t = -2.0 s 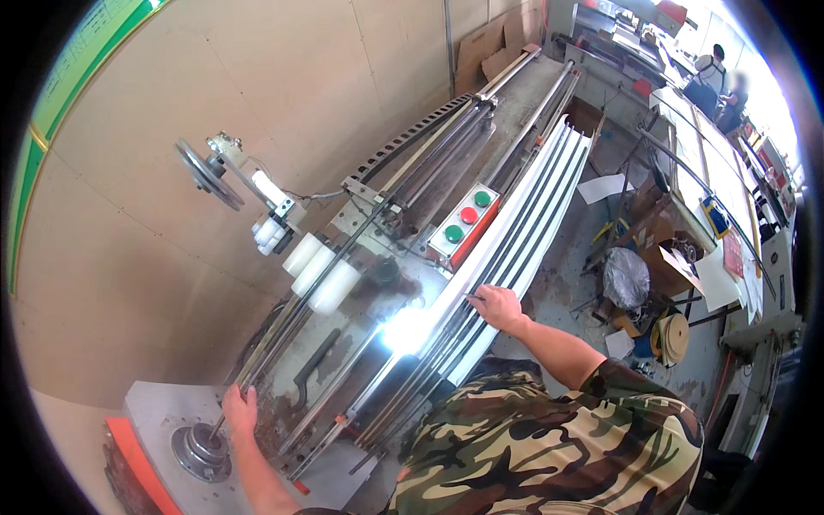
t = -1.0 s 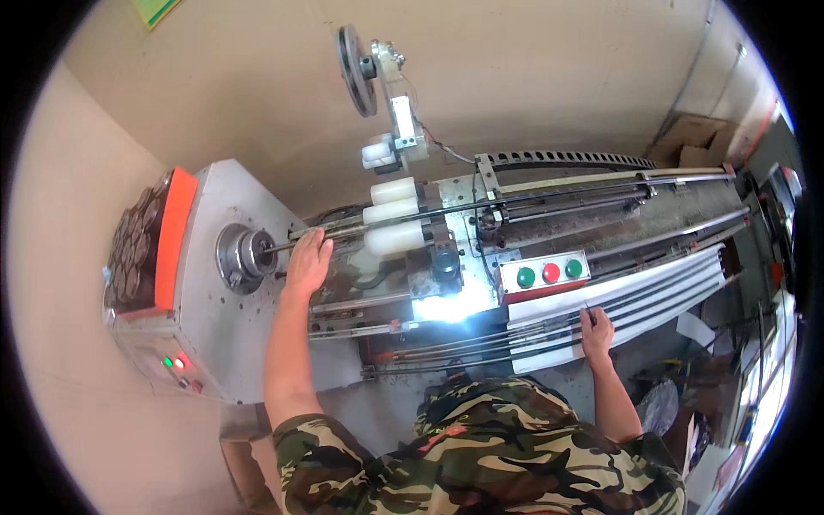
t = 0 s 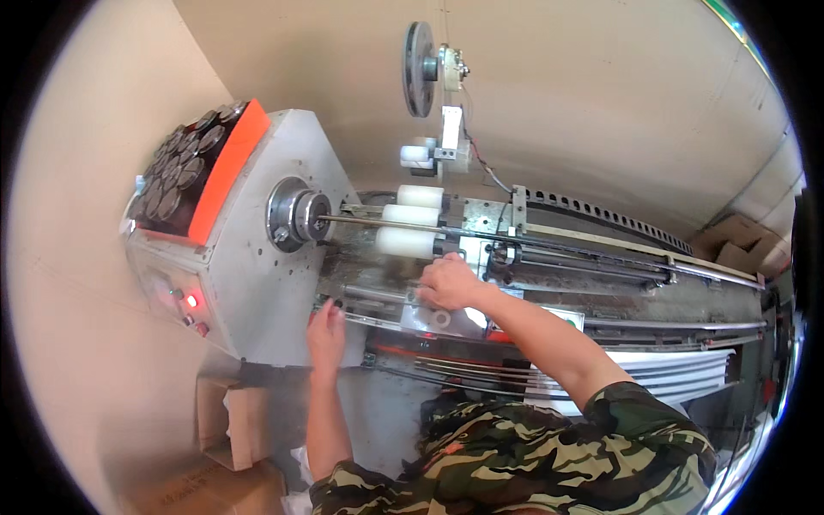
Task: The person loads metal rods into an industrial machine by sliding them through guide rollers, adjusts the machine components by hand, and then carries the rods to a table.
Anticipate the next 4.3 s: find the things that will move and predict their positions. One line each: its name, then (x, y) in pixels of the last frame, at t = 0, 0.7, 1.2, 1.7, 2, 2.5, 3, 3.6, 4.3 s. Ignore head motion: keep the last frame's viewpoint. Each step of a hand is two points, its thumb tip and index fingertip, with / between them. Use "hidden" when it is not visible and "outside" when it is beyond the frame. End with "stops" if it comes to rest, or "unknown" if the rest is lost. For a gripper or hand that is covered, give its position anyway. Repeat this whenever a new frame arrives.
long dark metal rod: (512, 239) (512, 243) (520, 249) (524, 257) (523, 282) (516, 282) (518, 282) (518, 283) (509, 283)
small thin blade: hidden hidden hidden hidden hidden hidden (498, 318) (479, 300) hidden
sliding machine carriage with white rollers and buttons: (476, 257) (471, 267) (496, 262) stops
left hand: (340, 313)/(331, 302) (380, 248)/(362, 226) (452, 237)/(424, 198) (449, 254)/(420, 212) (446, 282)/(429, 276) (447, 284)/(432, 284) stops
right hand: (418, 291)/(430, 290) (406, 301)/(412, 301) (454, 298)/(457, 294) (496, 275)/(495, 277) (480, 265)/(485, 270) (447, 261)/(461, 270) (491, 316)/(489, 321) (474, 307)/(482, 297) (476, 323)/(475, 322)

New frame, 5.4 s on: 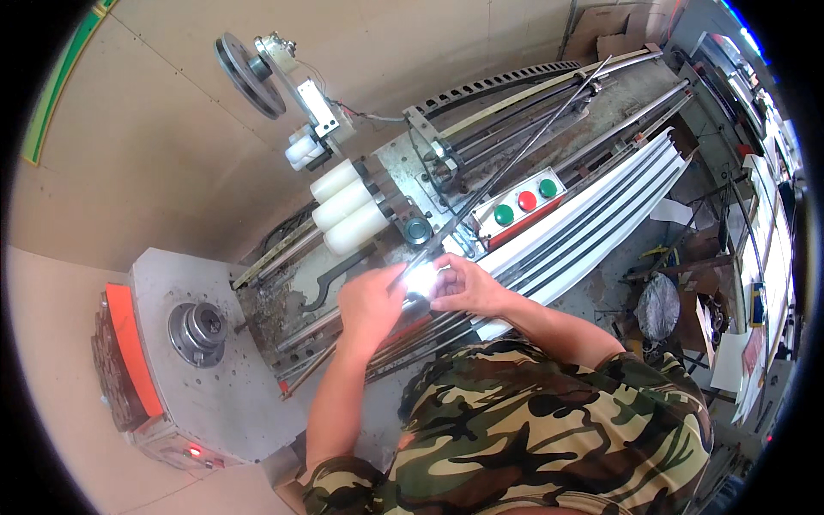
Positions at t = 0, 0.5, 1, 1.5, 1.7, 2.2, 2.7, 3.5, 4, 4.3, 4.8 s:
long dark metal rod: (457, 219) (458, 235) (463, 234) (462, 233) (456, 235) (469, 214) (536, 261) (540, 253) hidden hidden hidden
left hand: (407, 284)/(398, 265) (412, 303)/(409, 305) (408, 309)/(403, 311) (415, 311)/(391, 306) (412, 314)/(394, 309) (393, 314)/(377, 323) (429, 352)/(420, 343) (427, 338)/(418, 333) (410, 353)/(391, 331) (406, 368)/(400, 358) (407, 371)/(405, 363)
right hand: (431, 297)/(431, 276) (425, 273)/(422, 293) (420, 280)/(423, 299) (415, 292)/(414, 303) (391, 374)/(386, 368) (428, 303)/(421, 272) (550, 239)/(545, 252) (528, 282)/(541, 264) (526, 286)/(530, 272) (516, 302)/(519, 300) (524, 314)/(519, 297)

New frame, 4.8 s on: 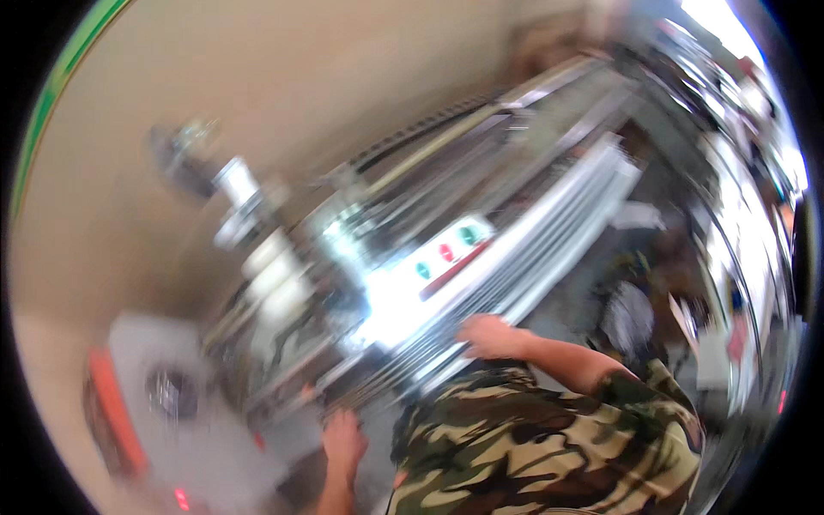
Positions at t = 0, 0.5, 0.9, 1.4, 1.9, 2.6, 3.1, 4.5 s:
long dark metal rod: hidden (436, 344) (420, 347) (372, 248) (363, 229) (365, 226) (365, 230) (357, 222)
left hand: (356, 426)/(353, 418) (305, 368)/(293, 358) (301, 278)/(294, 277) (277, 279)/(273, 279) (295, 318)/(293, 310) (297, 324)/(297, 312) (299, 338)/(298, 316) (278, 289)/(276, 284)
right hand: (466, 356)/(459, 340) (415, 365)/(431, 349) (391, 369)/(411, 349) (362, 258)/(384, 242) (353, 239)/(369, 226) (355, 239)/(366, 223) (355, 244)/(368, 230) (344, 239)/(347, 218)

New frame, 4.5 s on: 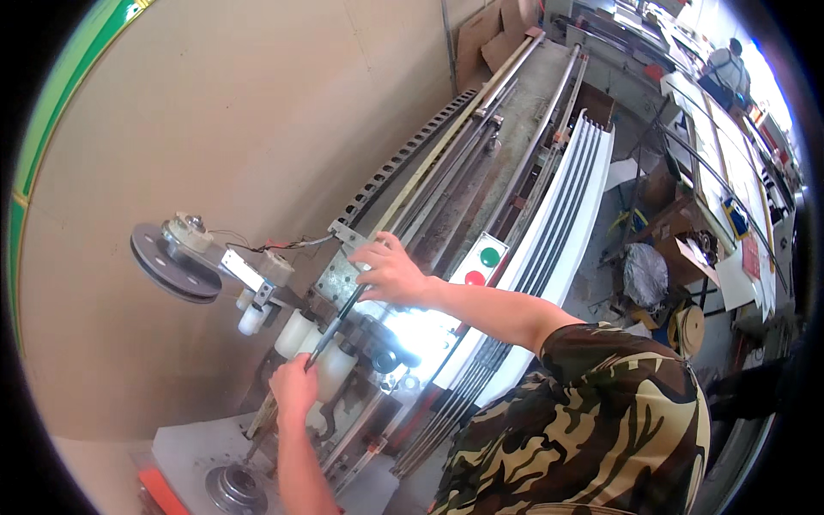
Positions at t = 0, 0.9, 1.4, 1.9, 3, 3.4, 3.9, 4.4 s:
long dark metal rod: (368, 279) (378, 281) (374, 280) (369, 279) (355, 323) (360, 314) (366, 304) (374, 287)
sliding machine carriage with white rollers and buttons: (373, 306) (373, 306) (373, 306) (380, 311) (371, 314) (371, 314) (373, 316) (380, 328)
left hand: (310, 367)/(306, 363) (335, 349)/(327, 334) (348, 362)/(324, 345) (342, 349)/(328, 336) (338, 375)/(321, 361) stops
right hand: (362, 302)/(358, 280) (368, 304)/(362, 293) (366, 316)/(350, 304) (396, 367)/(385, 358) (387, 395)/(388, 387) (381, 400)/(385, 390) (383, 400)/(386, 389) (485, 349)/(449, 334)

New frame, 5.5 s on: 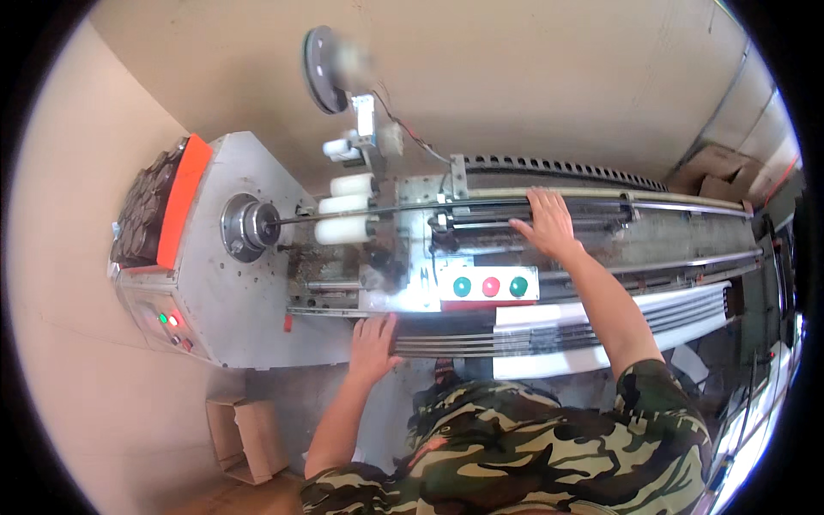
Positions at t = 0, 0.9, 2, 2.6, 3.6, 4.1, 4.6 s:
bundle of metal rods: (541, 340) (547, 346) (724, 323) hidden hidden hidden hidden
left hand: (399, 356)/(393, 317) (347, 364)/(347, 348) (556, 310)/(568, 286) (726, 288)/(731, 282) (747, 357)/(745, 346) (736, 385)/(755, 364) (728, 391)/(752, 375)
right hand: (516, 221)/(532, 192) (557, 355)/(558, 354) (757, 354)/(750, 297) unknown

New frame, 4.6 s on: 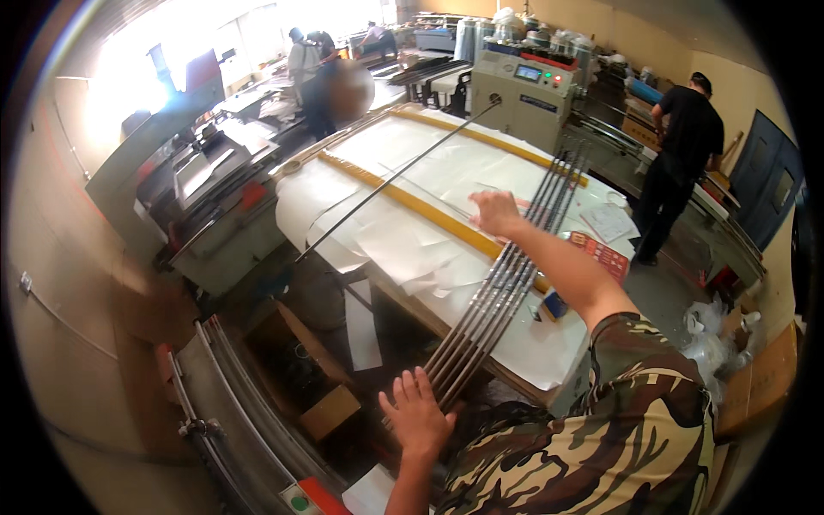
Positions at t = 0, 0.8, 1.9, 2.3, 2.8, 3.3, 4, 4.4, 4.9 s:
bundle of metal rods: (510, 274) (474, 262) stops
long dark metal rod: (386, 182) (393, 190) (185, 291) (370, 498) outside outside outside outside outside
left hand: (457, 406)/(416, 371) (361, 491)/(344, 487) outside outside outside outside outside outside outside
right hand: (471, 224)/(471, 202) (401, 182)/(394, 184) (426, 77)/(408, 68) (149, 271)/(154, 289) (366, 514)/outside outside outside outside outside

